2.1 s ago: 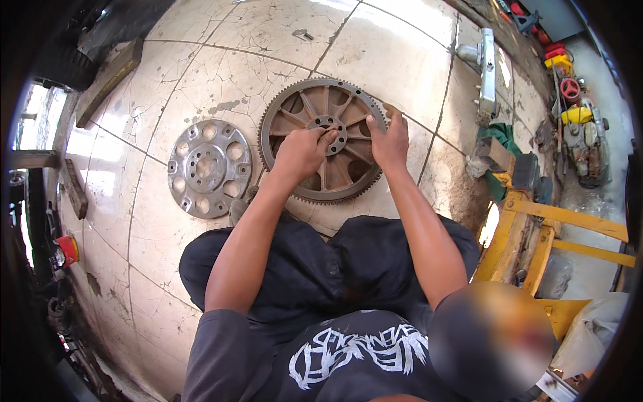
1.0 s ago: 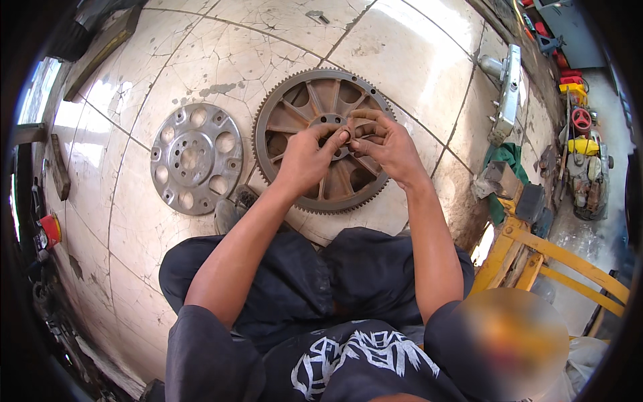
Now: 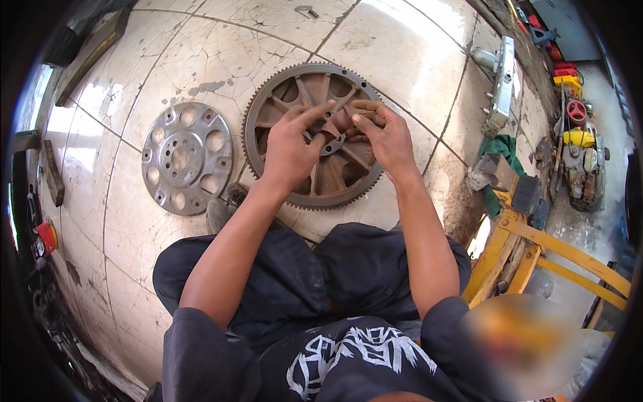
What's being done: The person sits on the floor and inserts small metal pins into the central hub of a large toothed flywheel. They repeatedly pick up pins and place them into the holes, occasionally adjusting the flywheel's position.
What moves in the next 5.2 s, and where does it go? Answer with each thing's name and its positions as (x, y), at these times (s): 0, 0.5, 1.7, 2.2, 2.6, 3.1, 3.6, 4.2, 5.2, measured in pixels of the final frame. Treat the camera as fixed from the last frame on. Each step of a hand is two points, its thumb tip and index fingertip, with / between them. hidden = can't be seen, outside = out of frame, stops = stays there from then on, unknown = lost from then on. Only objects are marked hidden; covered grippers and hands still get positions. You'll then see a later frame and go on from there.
small piece of brown sandpaper: (338, 124) (330, 120) (324, 127) (344, 122) (349, 112) (323, 110) (313, 118) (323, 108) (324, 146)
left hand: (324, 130)/(328, 110) (316, 117)/(310, 109) (312, 132)/(308, 116) (339, 139)/(334, 126) (295, 97)/(281, 92) (276, 79)/(266, 76) (285, 85)/(274, 84) (283, 90)/(271, 92) (289, 104)/(264, 86)
right hand: (355, 115)/(352, 108) (351, 115)/(360, 98) (357, 119)/(357, 111) (350, 115)/(349, 105) (351, 121)/(345, 106) (336, 138)/(325, 114) (328, 144)/(310, 120) (331, 143)/(315, 117) (340, 175)/(321, 149)

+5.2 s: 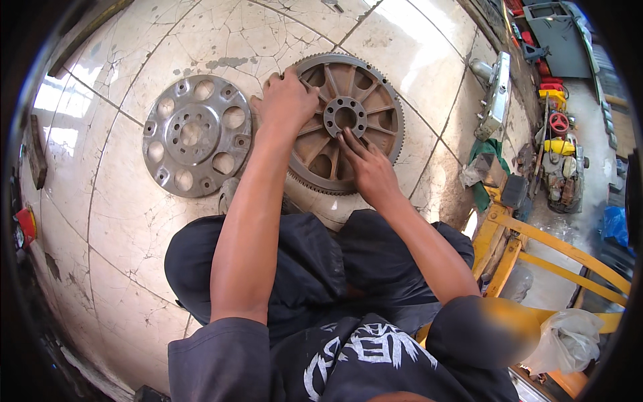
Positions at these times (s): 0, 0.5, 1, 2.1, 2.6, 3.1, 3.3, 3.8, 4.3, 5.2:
small piece of brown sandpaper: (343, 134) (355, 134) (360, 109) (362, 102) (365, 129) (347, 142) (344, 137) (356, 136) stops
left hand: (314, 89)/(287, 70) (321, 92)/(291, 70) (318, 95)/(290, 72) (316, 85)/(287, 68) (307, 75)/(279, 60) (328, 169)/(321, 147) (340, 140)/(335, 119) (355, 143)/(350, 129) (356, 148)/(349, 135) (352, 139)/(342, 123)
right hand: (355, 163)/(339, 136) (364, 161)/(356, 134) (366, 141)/(359, 112) (366, 129)/(360, 101) (377, 145)/(366, 123) (357, 147)/(350, 136) (352, 142)/(342, 134) (362, 140)/(354, 135) stops

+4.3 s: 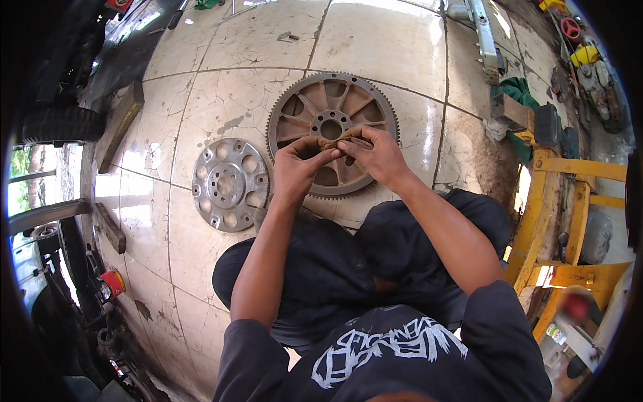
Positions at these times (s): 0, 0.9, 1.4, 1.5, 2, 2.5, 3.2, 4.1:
small piece of brown sandpaper: (335, 145) (337, 146) (338, 143) (338, 141) (340, 140) (340, 139) (342, 141) (363, 153)
left hand: (337, 152)/(331, 144) (332, 146)/(325, 136) (327, 142)/(316, 131) (331, 143)/(326, 134) (338, 146)/(335, 142) (336, 145)/(326, 142) (337, 146)/(333, 138) (328, 142)/(317, 125)
right hand: (340, 144)/(338, 140) (344, 145)/(342, 144) (347, 143)/(338, 139) (346, 144)/(339, 141) (345, 143)/(341, 138) (344, 142)/(343, 139) (350, 139)/(348, 134) (365, 155)/(363, 146)

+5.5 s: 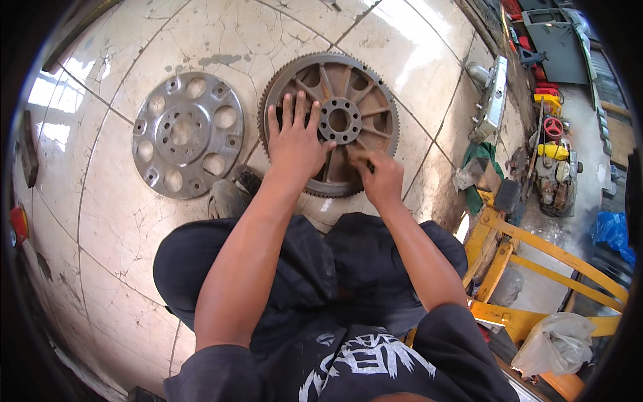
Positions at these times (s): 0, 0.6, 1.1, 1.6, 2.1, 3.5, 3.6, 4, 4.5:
small piece of brown sandpaper: (353, 154) (353, 154) (355, 161) (354, 169) (352, 147) (350, 157) (354, 164) (351, 158) (350, 147)
right hand: (357, 162)/(358, 154) (355, 158)/(356, 150) (358, 167)/(359, 158) (356, 168)/(358, 161) (353, 152)/(354, 145) (354, 162)/(355, 155) (357, 167)/(357, 160) (355, 163)/(354, 156) (353, 150)/(353, 141)

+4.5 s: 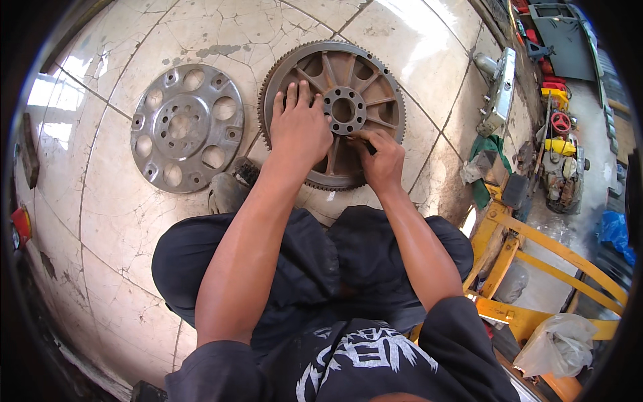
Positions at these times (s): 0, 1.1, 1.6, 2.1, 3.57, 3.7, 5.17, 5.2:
small piece of brown sandpaper: (353, 139) (343, 151) (349, 141) (341, 158) (345, 143) (339, 158) (300, 130) (299, 131)
left hand: (324, 119)/(314, 94) (323, 118)/(313, 99) (326, 120)/(314, 99) (326, 121)/(314, 99) (327, 129)/(312, 97) (329, 128)/(312, 97) (301, 136)/(298, 122) (300, 139)/(296, 127)
right hand: (355, 142)/(356, 133) (346, 158)/(344, 148) (349, 147)/(349, 138) (343, 162)/(343, 154) (342, 156)/(347, 149) (342, 158)/(346, 151) (357, 103)/(360, 94) (357, 103)/(360, 93)

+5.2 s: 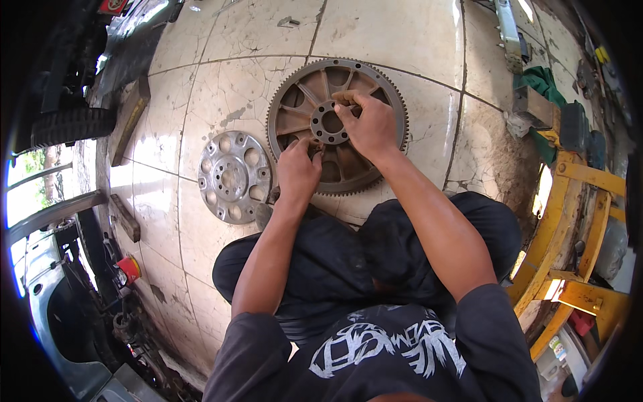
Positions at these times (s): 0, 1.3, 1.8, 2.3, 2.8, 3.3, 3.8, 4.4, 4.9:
small piece of brown sandpaper: (315, 148) (324, 148) (322, 148) (321, 144) (323, 142) (316, 131) (338, 140) (342, 140) (334, 151)
left hand: (318, 154)/(312, 145) (327, 152)/(325, 143) (326, 159)/(322, 147) (321, 154)/(320, 144) (324, 146)/(325, 139) (321, 139)/(315, 129) (334, 143)/(330, 134) (335, 142)/(332, 136) (330, 144)/(334, 140)
right hand: (337, 107)/(341, 96) (336, 104)/(339, 94) (338, 107)/(340, 98) (340, 107)/(343, 99) (337, 112)/(339, 103) (346, 123)/(347, 112) (336, 152)/(335, 141) (343, 147)/(345, 139) (327, 162)/(324, 142)

